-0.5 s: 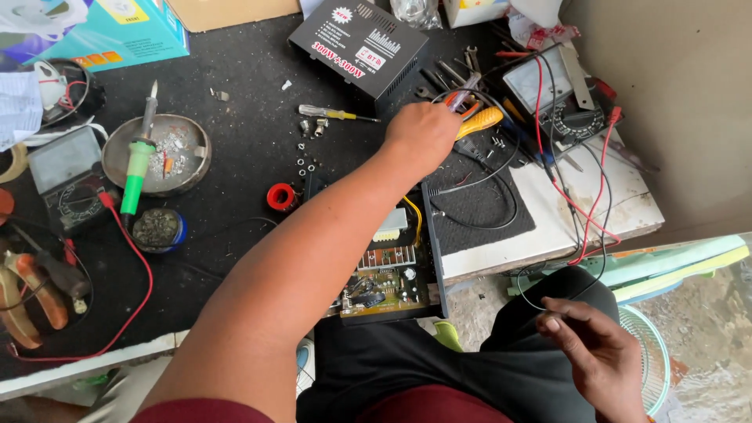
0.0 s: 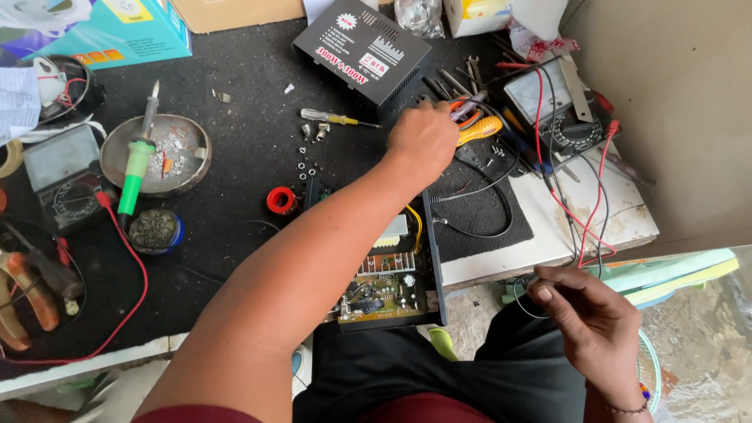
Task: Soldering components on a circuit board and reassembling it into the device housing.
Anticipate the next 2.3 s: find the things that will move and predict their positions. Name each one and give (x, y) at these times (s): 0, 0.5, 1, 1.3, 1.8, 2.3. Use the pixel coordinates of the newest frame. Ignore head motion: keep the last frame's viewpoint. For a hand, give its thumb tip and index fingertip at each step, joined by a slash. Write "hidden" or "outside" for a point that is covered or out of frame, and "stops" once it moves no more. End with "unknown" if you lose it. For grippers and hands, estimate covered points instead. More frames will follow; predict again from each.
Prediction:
yellow-handled screwdriver: (472, 132) (473, 155) (486, 177) (525, 187) (490, 189) (493, 193)
left hand: (438, 134)/(438, 132) (421, 144)/(431, 147) (451, 163)/(452, 162) (393, 133)/(398, 133) (286, 152)/(313, 159) (292, 167)/(305, 167)
right hand: (543, 293)/(542, 277) (533, 291)/(533, 277) (497, 191)/(504, 158) (546, 199)/(549, 193) (495, 202)/(508, 195) (497, 207)/(512, 198)

